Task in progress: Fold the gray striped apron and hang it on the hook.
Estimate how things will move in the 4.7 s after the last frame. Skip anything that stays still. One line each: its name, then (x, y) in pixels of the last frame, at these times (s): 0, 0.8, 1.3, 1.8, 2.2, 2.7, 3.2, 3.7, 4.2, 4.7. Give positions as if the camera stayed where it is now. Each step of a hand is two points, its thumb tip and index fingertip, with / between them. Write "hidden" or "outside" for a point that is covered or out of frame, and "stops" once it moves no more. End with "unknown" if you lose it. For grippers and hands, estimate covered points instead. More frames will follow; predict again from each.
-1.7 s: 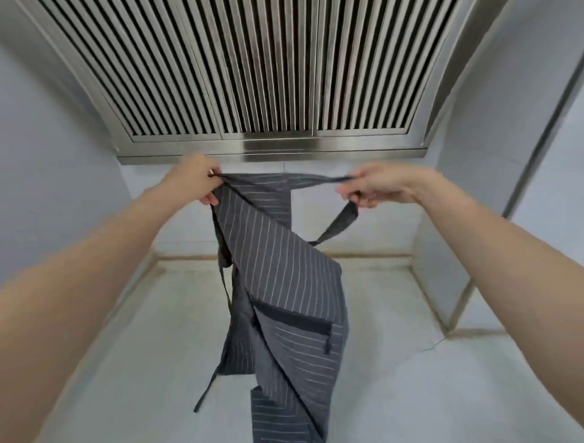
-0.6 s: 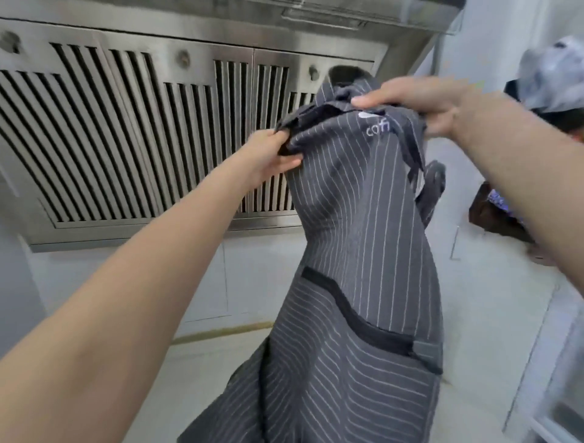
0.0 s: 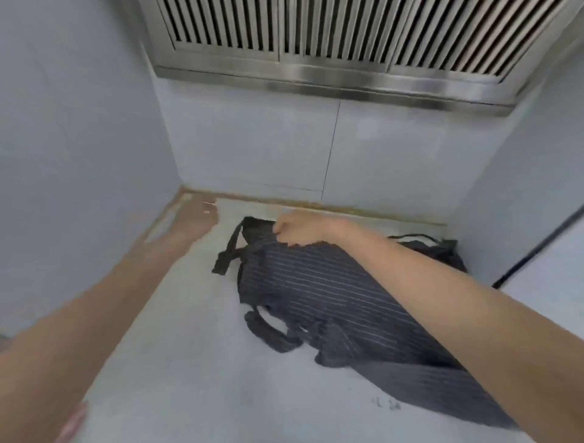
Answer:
gray striped apron: (351, 311) (320, 325) (343, 304) (327, 305) (338, 310) (333, 318) (332, 315) (336, 318) (327, 302) (346, 301)
left hand: (212, 216)/(215, 208) (242, 401)/(258, 344) (284, 297)/(287, 303) (272, 343)/(261, 335) (269, 341)/(271, 338) (239, 307)/(240, 305) (287, 382)/(302, 330) (300, 293)/(303, 273) (339, 241)/(330, 227) (291, 225)/(288, 227)
right hand: (281, 239)/(286, 250) (390, 420)/(376, 383) (456, 350)/(453, 328) (430, 335)/(429, 310) (290, 328)/(303, 333) (317, 317)/(315, 304) (359, 357)/(371, 327) (367, 314)/(368, 291) (344, 243)/(338, 222) (415, 223)/(412, 218)

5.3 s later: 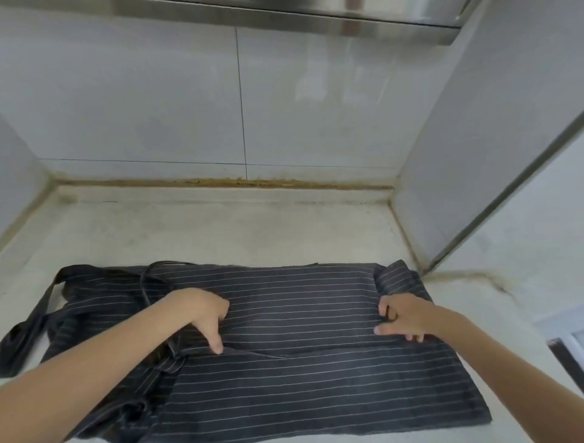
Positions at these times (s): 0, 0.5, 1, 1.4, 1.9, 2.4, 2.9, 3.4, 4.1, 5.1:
gray striped apron: (274, 347) (266, 360) (226, 351) (248, 332) (243, 346) (266, 343) (265, 322) (259, 322) (297, 342) (292, 337)
left hand: (220, 348)/(223, 309) (258, 283)/(254, 289) (184, 261)/(172, 249) (146, 276)/(142, 278) (210, 299)/(210, 299) (216, 271)/(229, 244) (201, 235)/(200, 230) (191, 350)/(196, 329) (203, 285)/(215, 284) (174, 264)/(175, 286)
right hand: (378, 332)/(382, 319) (409, 303)/(408, 292) (271, 334)/(262, 287) (274, 285)/(263, 251) (250, 245)/(269, 243) (337, 279)/(335, 257) (357, 251)/(359, 248) (379, 351)/(364, 327) (286, 288)/(282, 283) (261, 292)/(247, 281)

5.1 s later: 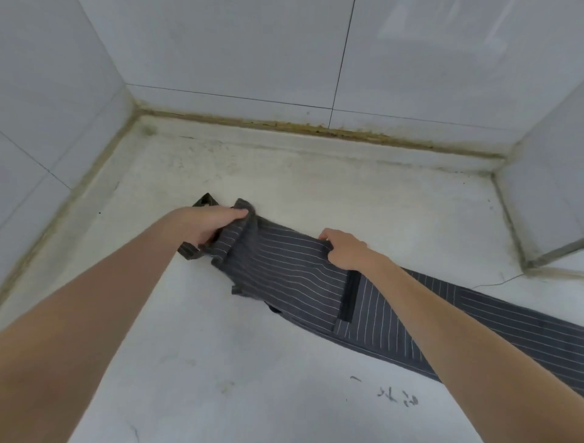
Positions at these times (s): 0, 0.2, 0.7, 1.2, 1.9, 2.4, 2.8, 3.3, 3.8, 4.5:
gray striped apron: (365, 306) (349, 305) (343, 300) (300, 284) (291, 324) (292, 344) (285, 340) (273, 323) (267, 315) (269, 301)
left hand: (253, 211)/(250, 233) (214, 177)/(220, 175) (297, 274)/(295, 240) (344, 366)/(344, 318) outside outside outside outside outside/(313, 383) (238, 390)/(242, 399)
right hand: (335, 253)/(318, 240) (333, 253)/(325, 226) (293, 301)/(311, 245) (325, 325)/(342, 286) outside/(390, 417) (424, 441)/(371, 433) outside/(344, 427) (344, 358)/(357, 387) (342, 352)/(350, 366) (327, 339)/(346, 362)

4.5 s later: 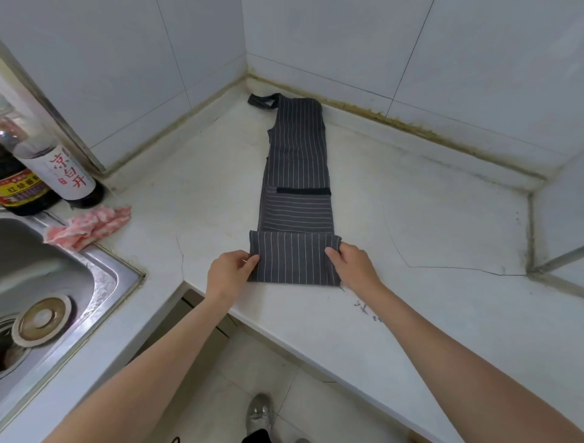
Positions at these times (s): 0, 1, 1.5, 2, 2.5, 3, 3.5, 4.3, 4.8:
gray striped apron: (297, 201) (300, 187) (303, 188) (307, 181) (313, 188) (313, 195) (321, 186) (345, 236) (374, 193)
left hand: (255, 253)/(255, 264) (263, 251)/(269, 235) (288, 251)/(295, 220) (268, 211)/(262, 219) (295, 242)/(301, 214) (290, 191)/(282, 195) (304, 205)/(310, 192) (314, 210)/(309, 211) (354, 132)/(346, 154)
right hand: (329, 247)/(338, 266) (325, 261)/(323, 240) (320, 239)/(338, 206) (331, 224)/(330, 212) (334, 231)/(335, 190) (326, 203)/(336, 195) (325, 213)/(322, 200) (352, 235)/(353, 223) (378, 202)/(384, 198)

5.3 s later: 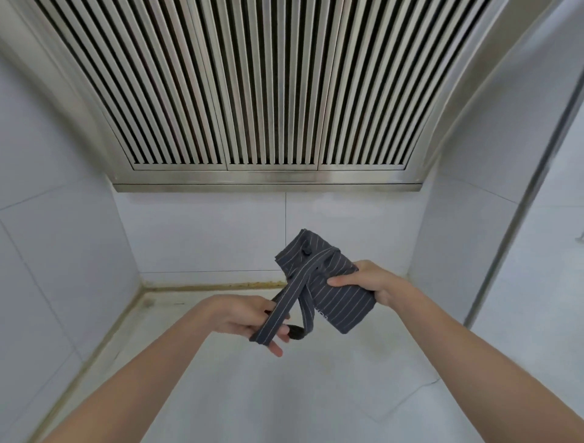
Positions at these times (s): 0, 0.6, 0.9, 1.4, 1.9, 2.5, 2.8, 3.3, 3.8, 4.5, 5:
gray striped apron: (324, 283) (344, 290) (313, 228) (306, 240) (285, 202) (279, 198) (312, 179) (297, 213) (351, 248) (338, 220) (341, 247)
left hand: (290, 329)/(291, 320) (335, 279)/(333, 274) (289, 220)/(304, 234) (271, 214)/(281, 237) (264, 199)/(266, 200) (253, 193)/(250, 190) (281, 182)/(289, 168) (277, 208)/(282, 208) (346, 218)/(319, 211) (282, 217)/(285, 216) (343, 232)/(340, 216)
right hand: (327, 287)/(330, 280) (350, 283)/(344, 274) (323, 249)/(325, 230) (350, 205)/(346, 212) (331, 216)/(346, 202) (366, 226)/(365, 246) (364, 210)/(362, 205) (324, 251)/(301, 178) (331, 221)/(328, 229) (348, 196)/(350, 179) (343, 210)/(335, 197)

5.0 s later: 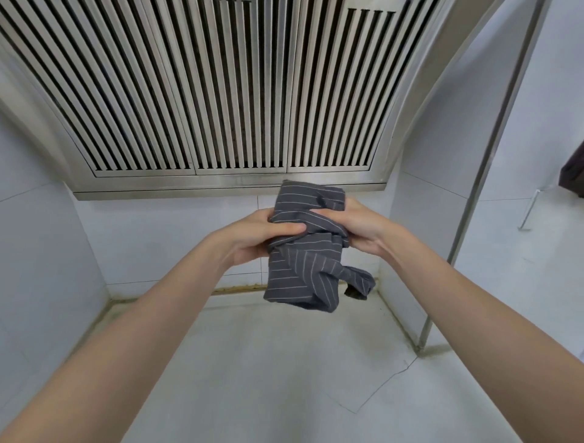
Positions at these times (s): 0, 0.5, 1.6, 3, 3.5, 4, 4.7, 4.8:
gray striped apron: (308, 247) (292, 227) (295, 226) (392, 273) (461, 251) (545, 232) (448, 299) (449, 293)
left hand: (307, 232)/(306, 218) (282, 217)/(281, 204) (277, 204)/(281, 203) (374, 250)/(374, 238) (451, 230)/(450, 222) (523, 192)/(531, 183) (421, 291)/(431, 289) (426, 290)/(435, 290)
right hand: (307, 211)/(300, 199) (329, 217)/(326, 209) (305, 235)/(322, 213) (416, 230)/(417, 244) (513, 199)/(537, 197) outside (460, 324)/(440, 279) (460, 311)/(441, 271)

